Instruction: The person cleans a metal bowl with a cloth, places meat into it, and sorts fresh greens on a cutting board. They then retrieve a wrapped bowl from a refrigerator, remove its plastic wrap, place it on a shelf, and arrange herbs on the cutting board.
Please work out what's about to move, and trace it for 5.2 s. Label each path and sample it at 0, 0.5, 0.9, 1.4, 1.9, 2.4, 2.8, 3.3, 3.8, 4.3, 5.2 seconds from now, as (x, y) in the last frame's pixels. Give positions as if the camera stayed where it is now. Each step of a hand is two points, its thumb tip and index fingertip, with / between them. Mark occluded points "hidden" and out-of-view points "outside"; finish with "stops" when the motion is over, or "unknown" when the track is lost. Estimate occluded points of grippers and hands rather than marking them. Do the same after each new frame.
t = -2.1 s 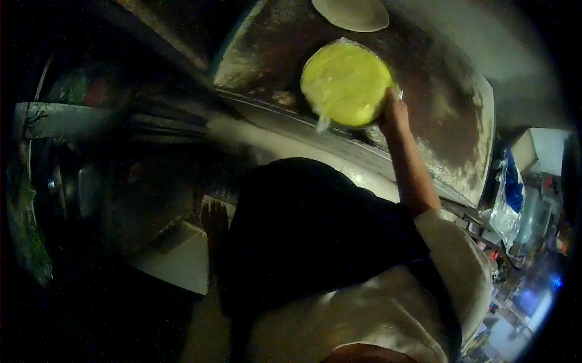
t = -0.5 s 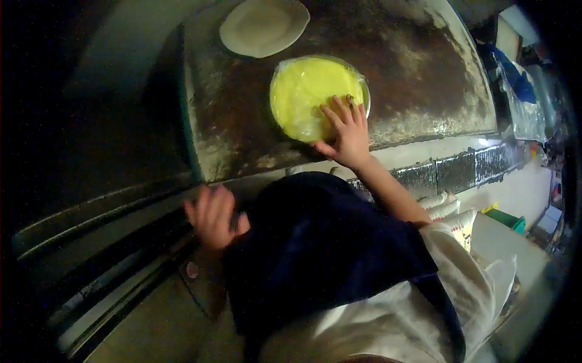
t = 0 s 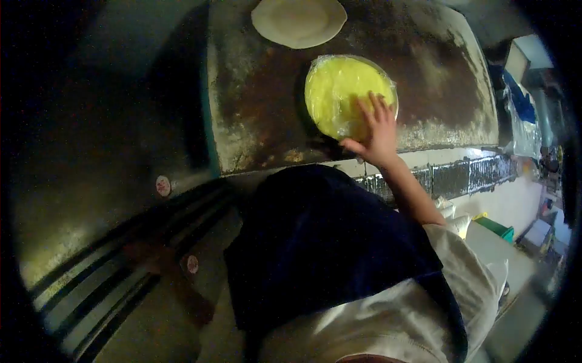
round metal dish of yellow food: (349, 98) (355, 101) (365, 101) (506, 169) (529, 195) (537, 206) (542, 207) (549, 204) (550, 214) (551, 218) (542, 247)
clear plastic wrap: (347, 98) (357, 105) (364, 104) (504, 170) (526, 194) (535, 206) (541, 207) (549, 204) (550, 214) (551, 218) (541, 247)
left hand: (150, 228)/(127, 230) (254, 129)/(235, 105) (346, 69)/(339, 66) (517, 149)/(507, 155) (537, 178)/(531, 188) (546, 195)/(541, 201) (550, 199)/(547, 202) (554, 200)/(552, 202) (555, 211)/(553, 212) (555, 216)/(553, 217) (545, 245)/(543, 247)
right hand: (348, 134)/(361, 103) (401, 113)/(397, 117) (406, 111)/(413, 109) (519, 184)/(522, 181) (535, 206)/(537, 206) (543, 223)/(544, 226) (539, 232)/(538, 231) (541, 231)/(541, 232) (541, 241)/(540, 242) (547, 239)/(547, 239) (535, 262)/(536, 260)

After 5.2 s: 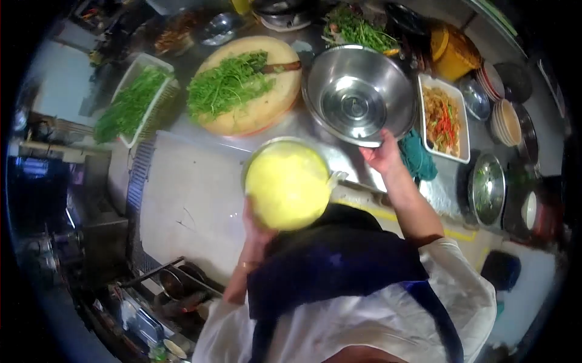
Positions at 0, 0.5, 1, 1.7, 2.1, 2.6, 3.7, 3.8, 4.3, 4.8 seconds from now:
round metal dish of yellow food: (287, 184) (307, 147) (311, 140) stops
clear plastic wrap: (291, 182) (311, 146) (312, 139) (308, 156) (309, 147) (302, 140) (306, 147) (308, 149) (308, 139) (309, 139)
large steel mixing bowl: (358, 94) (381, 102) stops
left hand: (248, 195)/(268, 183) (280, 150)/(271, 136) (308, 129)/(309, 128) (300, 149)/(299, 140) (262, 132)/(259, 126) (251, 156)/(263, 147) (258, 157)/(259, 157) (254, 150)/(256, 154) (293, 140)/(298, 130) (286, 107)/(290, 85)
right hand: (381, 129)/(366, 129) (364, 165)/(364, 161) (314, 136)/(316, 135) (320, 161)/(321, 153) (358, 183)/(360, 175) (323, 169)/(329, 147) (328, 187)/(346, 160) (344, 187)/(371, 171) (318, 143)/(324, 140) (317, 151)/(324, 134)

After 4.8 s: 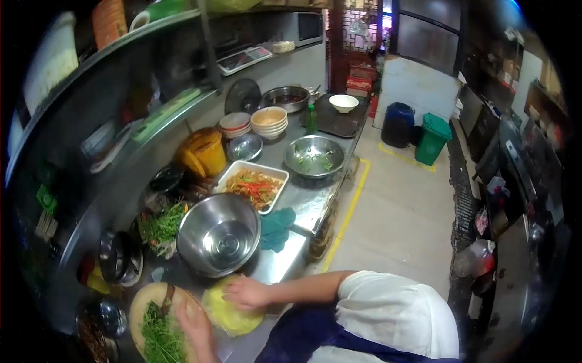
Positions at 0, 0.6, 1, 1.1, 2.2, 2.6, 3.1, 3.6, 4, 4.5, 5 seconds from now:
round metal dish of yellow food: (234, 306) (234, 306) (234, 306) (234, 306) (249, 315) (249, 317) (242, 325) (246, 246) (187, 138) (132, 124) (127, 132)
clear plastic wrap: (232, 306) (235, 306) (235, 306) (235, 306) (250, 318) (250, 320) (241, 329) (244, 248) (182, 134) (130, 120) (126, 128)
left hand: (197, 310)/(182, 300) (212, 347)/(195, 346) (228, 316)/(207, 317) (233, 319)/(215, 326) (250, 335)/(245, 323) (244, 345)/(242, 327) (233, 346)/(234, 331) (207, 286)/(225, 258) (202, 324)/(210, 293) outside/(234, 360) outside/(232, 354)
right hand: (240, 303)/(228, 294) (274, 231)/(268, 213) (275, 233)/(264, 225) (272, 232)/(263, 223) (270, 233)/(261, 220) (273, 233)/(262, 220) (274, 230)/(267, 215) (274, 218)/(259, 208) (224, 114)/(216, 110) (145, 112)/(146, 114) (241, 246)/(225, 249)

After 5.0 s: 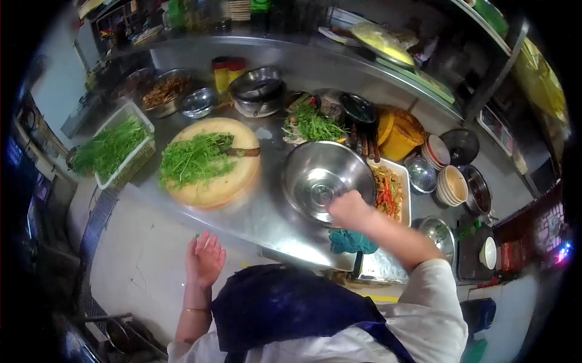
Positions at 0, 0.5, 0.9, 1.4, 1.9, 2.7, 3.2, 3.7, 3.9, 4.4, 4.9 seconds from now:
bunch of leafy green herbs: (195, 158) (195, 158) (195, 158) (195, 158) (195, 158) (200, 164) (198, 167) (200, 170) (199, 169) stops
left hand: (193, 238)/(207, 232) (214, 241)/(225, 236) (203, 256)/(213, 251) (170, 187)/(177, 184) (134, 162)/(136, 157) (174, 181)/(180, 167) (172, 190)/(178, 180) (176, 191)/(180, 182) (175, 191)/(180, 183) (173, 189)/(180, 184) (161, 196)/(168, 188)
right hand: (329, 216)/(320, 200) (481, 304)/(470, 308) (439, 258)/(435, 263) (178, 135)/(155, 120) (184, 155)/(186, 151) (189, 186)/(186, 169) (196, 165)/(194, 157) (183, 142)/(185, 142) (179, 145)/(180, 144) (175, 133)/(177, 131) (181, 123)/(184, 122)

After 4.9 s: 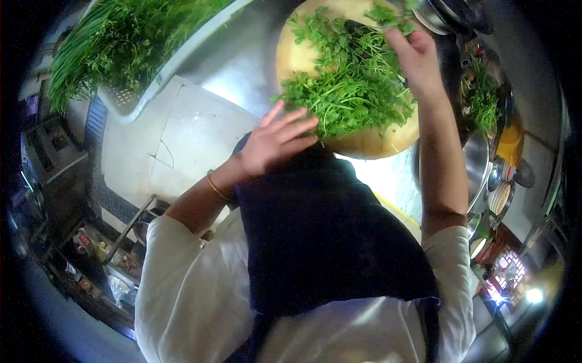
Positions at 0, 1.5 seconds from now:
bunch of leafy green herbs: (348, 82) (361, 74)
left hand: (299, 151)/(313, 136) (297, 142)/(296, 125)
right hand: (392, 27)/(390, 21) (472, 40)/(465, 38)

